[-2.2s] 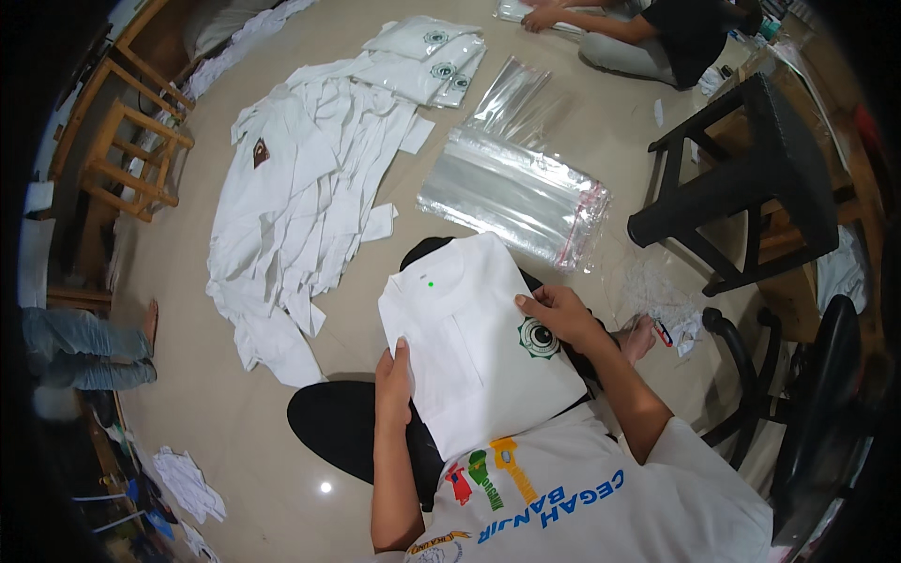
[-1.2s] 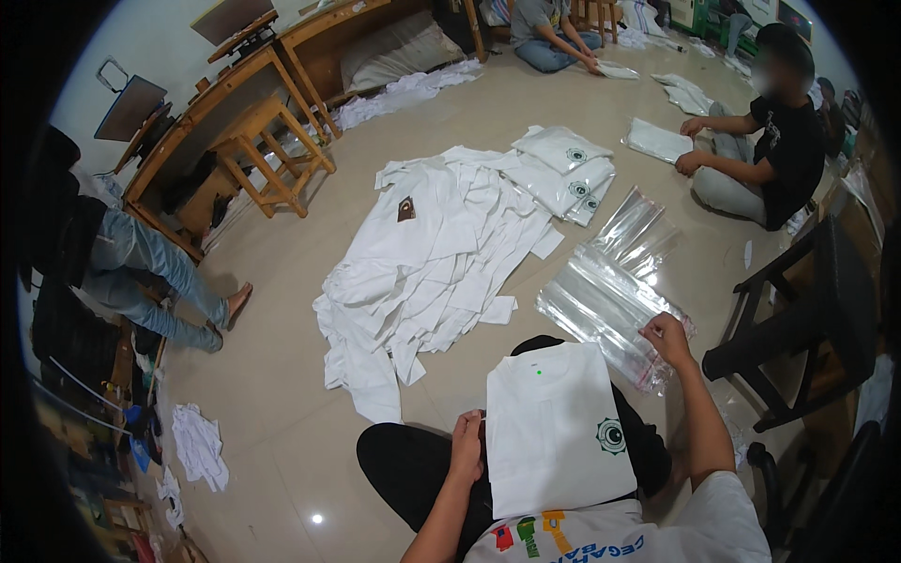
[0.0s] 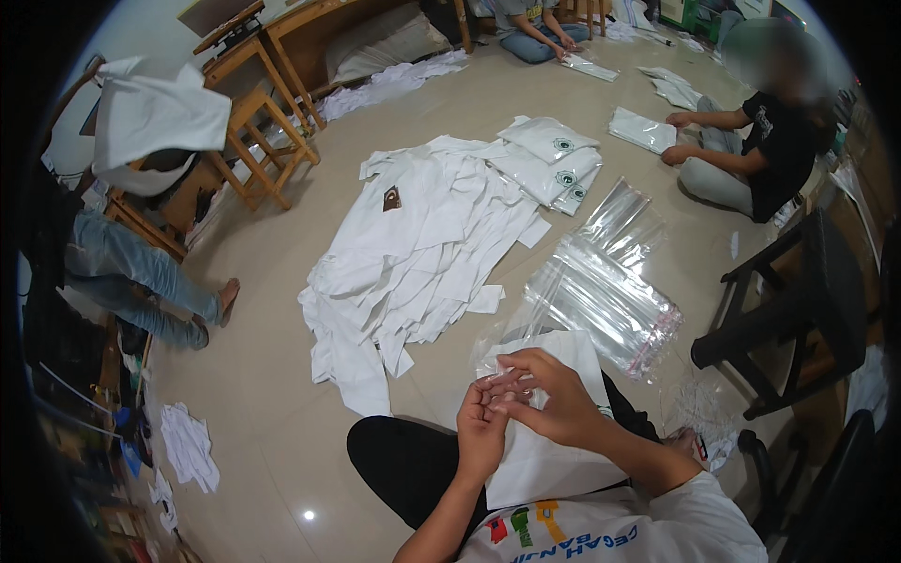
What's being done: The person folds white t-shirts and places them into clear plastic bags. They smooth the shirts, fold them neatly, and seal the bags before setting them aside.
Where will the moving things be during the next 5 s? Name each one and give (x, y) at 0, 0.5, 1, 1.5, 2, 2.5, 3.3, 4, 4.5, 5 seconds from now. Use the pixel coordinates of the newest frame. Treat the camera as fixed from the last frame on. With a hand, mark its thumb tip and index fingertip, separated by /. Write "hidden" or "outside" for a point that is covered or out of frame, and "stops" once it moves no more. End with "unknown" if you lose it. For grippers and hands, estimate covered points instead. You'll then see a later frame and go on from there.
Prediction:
folded white shirt with green logo: (556, 450) (556, 450) (556, 450) (549, 417) (548, 411) (551, 404) (576, 397) (609, 383) (601, 408) (604, 423)
clear plastic bag: (521, 352) (503, 388) (418, 418) (424, 436) (416, 434) (416, 434) (464, 426) (447, 382) (511, 366) (525, 352)
left hand: (511, 401)/(502, 375) (464, 401)/(448, 386) (396, 435)/(399, 417) (494, 435)/(479, 412) (479, 394)/(482, 392) (482, 388)/(487, 374) (473, 481)/(478, 422) (401, 360)/(393, 348) (540, 351)/(552, 340) (548, 345)/(546, 323)
right hand: (502, 398)/(503, 369) (545, 370)/(537, 362) (520, 386)/(522, 355) (589, 389)/(594, 407) (601, 370)/(584, 372) (585, 375)/(581, 349) (579, 387)/(595, 344) (622, 365)/(625, 317) (612, 405)/(608, 352) (593, 418)/(578, 373)

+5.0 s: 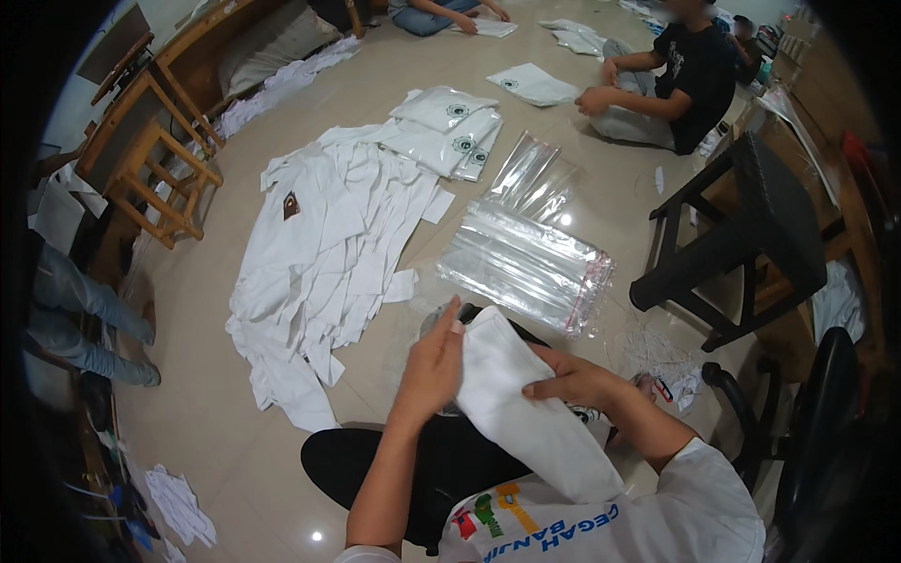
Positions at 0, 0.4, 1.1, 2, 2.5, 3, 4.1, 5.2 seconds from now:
folded white shirt with green logo: (528, 405) (527, 399) (520, 391) (497, 389) (493, 386) (503, 386) stops
clear plastic bag: (439, 338) (446, 349) (465, 335) (446, 340) (445, 345) (443, 339) (473, 337) (467, 339)
left hand: (458, 327)/(455, 302) (451, 343)/(470, 329) (503, 367)/(506, 322) (419, 372)/(432, 367) (470, 422)/(426, 391) (442, 365)/(410, 354) (451, 380)/(427, 368) (438, 383)/(417, 373)
right hand: (525, 394)/(502, 348) (537, 392)/(515, 348) (520, 363)/(507, 336) (504, 354)/(496, 342) (510, 360)/(498, 345) (512, 359)/(501, 347) stops

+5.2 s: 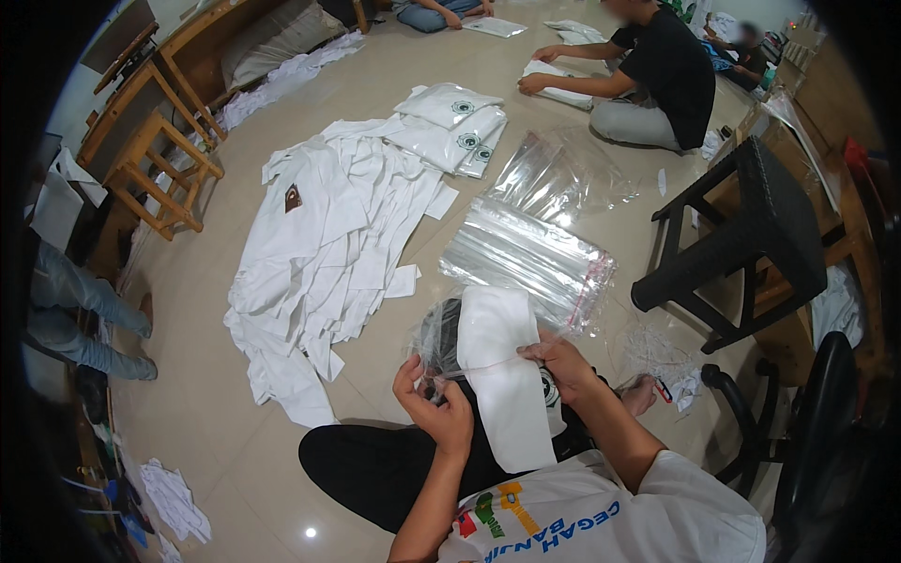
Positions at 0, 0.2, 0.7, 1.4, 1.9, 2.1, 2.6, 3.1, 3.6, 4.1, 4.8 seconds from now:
folded white shirt with green logo: (507, 380) (505, 380) (511, 372) (480, 374) (472, 375) (478, 373) (484, 364) (502, 343) (503, 358) (498, 377) (481, 375)
clear plastic bag: (472, 335) (469, 335) (481, 348) (462, 356) (454, 369) (461, 374) (476, 381) (490, 368) (490, 376) (492, 380) (475, 380)
left hand: (442, 378)/(421, 368) (450, 373)/(439, 370) (464, 404)/(468, 354) (482, 401)/(470, 378) (505, 427)/(490, 399) (497, 425)/(480, 395) (440, 431)/(443, 422) (408, 368)/(393, 338) (425, 389)/(415, 356) (379, 397)/(419, 356) (393, 396)/(419, 364)
right hand: (522, 352)/(510, 333) (518, 352)/(507, 331) (526, 346)/(515, 327) (495, 341)/(493, 325) (500, 362)/(519, 323) (523, 393)/(528, 358) (533, 379)/(548, 372) (566, 357)/(574, 341) (562, 368)/(550, 367) (512, 409)/(494, 383) (425, 397)/(413, 357)

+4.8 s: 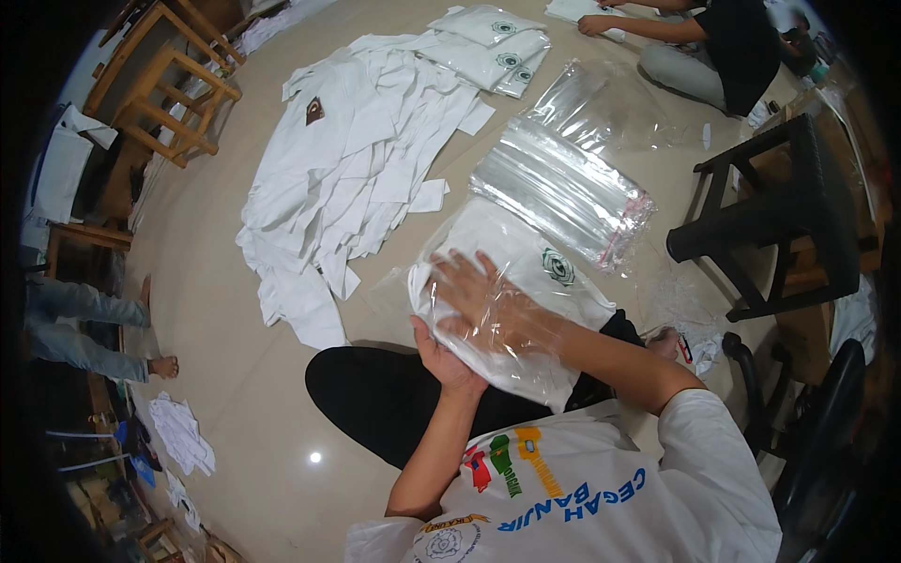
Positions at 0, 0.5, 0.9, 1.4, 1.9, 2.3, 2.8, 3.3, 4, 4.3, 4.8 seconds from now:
folded white shirt with green logo: (507, 303) (501, 304) (503, 311) (517, 318) (507, 208) (493, 302) (526, 305) (502, 336) (503, 323) stops
clear plastic bag: (500, 307) (498, 307) (507, 311) (523, 318) (517, 202) (498, 305) (528, 309) (506, 340) (506, 329) (499, 334) (494, 335)
left hand: (410, 318)/(441, 284) (391, 299)/(415, 277) (393, 311)/(367, 303) (586, 280)/(580, 265) (458, 151)/(440, 141) (253, 235)/(281, 193) (427, 274)/(402, 270) (427, 294)/(433, 300) (620, 348)/(626, 338) (632, 364)/(631, 357) (628, 377)/(628, 365)
right hand: (445, 322)/(435, 276) (469, 321)/(461, 275) (592, 331)/(603, 314) (598, 303)/(612, 284) (601, 294)/(607, 270) (686, 205)/(679, 169) (621, 242)/(616, 240) (622, 401)/(606, 383) (603, 355)/(605, 324) (586, 356)/(581, 317) (518, 339)/(505, 309)

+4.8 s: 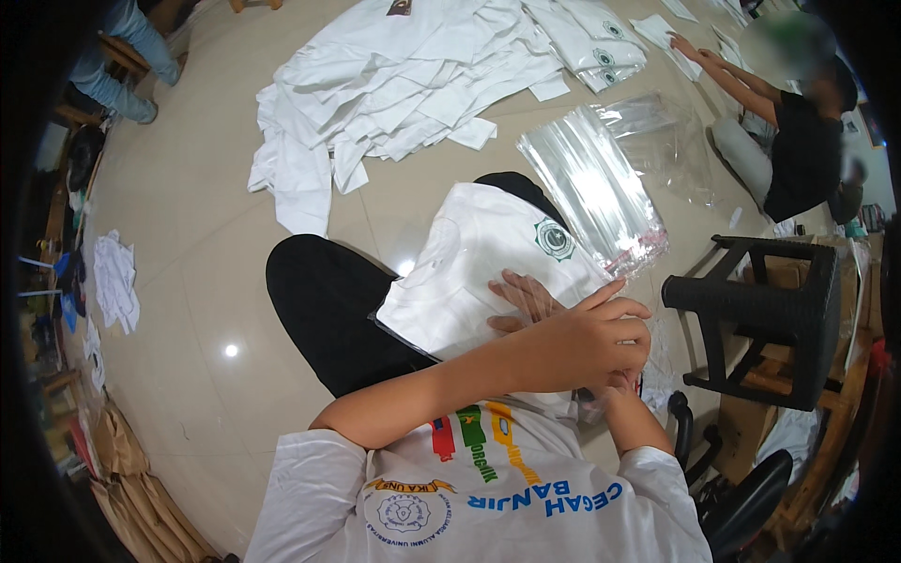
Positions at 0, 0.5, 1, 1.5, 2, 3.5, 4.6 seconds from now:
folded white shirt with green logo: (489, 286) (489, 286) (489, 285) (492, 286) (504, 302) (513, 274) (523, 282)
clear plastic bag: (493, 289) (494, 288) (494, 288) (499, 291) (513, 308) (514, 286) (524, 293)
left hand: (613, 383)/(620, 370) (615, 391)/(623, 373) (617, 395)/(627, 369) (626, 376)/(645, 346) (588, 289)/(579, 262) (439, 363)/(469, 350) (429, 384)/(421, 373)
right hand: (507, 304)/(503, 271) (508, 306)/(513, 266) (533, 307)/(534, 277) (563, 314)/(571, 292) (590, 367)/(582, 354) (580, 387)/(573, 371) (433, 395)/(446, 385)

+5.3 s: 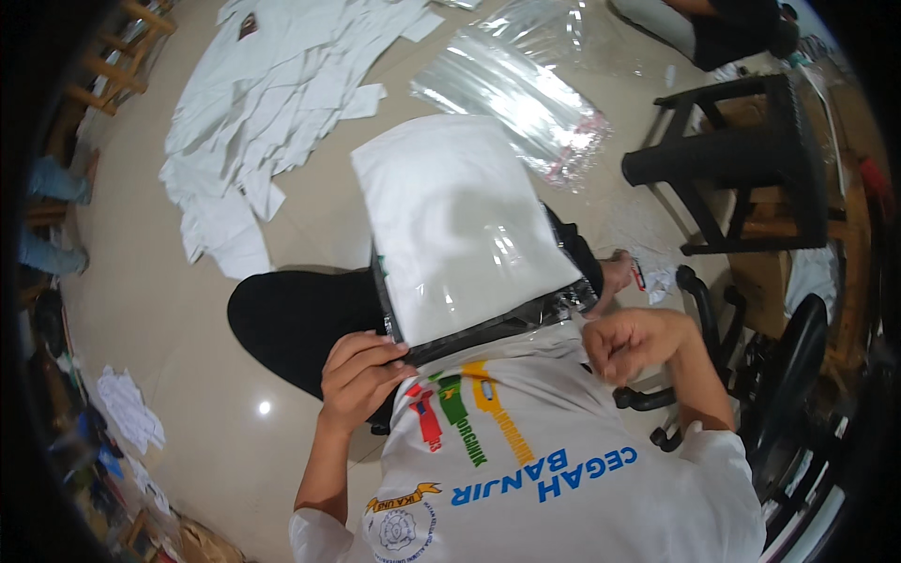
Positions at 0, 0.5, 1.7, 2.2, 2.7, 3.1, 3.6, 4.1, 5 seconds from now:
folded white shirt with green logo: (462, 229) (461, 232) (460, 232) (457, 230) (458, 200) (366, 134) (478, 81) outside outside
clear plastic bag: (466, 242) (464, 241) (463, 237) (459, 231) (458, 200) (366, 134) (478, 81) outside outside
left hand: (414, 375)/(398, 370) (402, 372)/(386, 380) (369, 326)/(365, 344) (380, 333)/(372, 321) (516, 284)/(518, 205) (271, 78)/(350, 40) (337, 222)/(343, 215) (342, 215)/(345, 208) (285, 139)/(284, 158)
right hand: (612, 381)/(606, 371) (575, 298)/(570, 275) (574, 274)/(579, 282) (573, 271)/(560, 263) (569, 232)/(558, 248) (469, 198)/(402, 223) (516, 64)/(502, 59) outside (629, 186)/(632, 172)

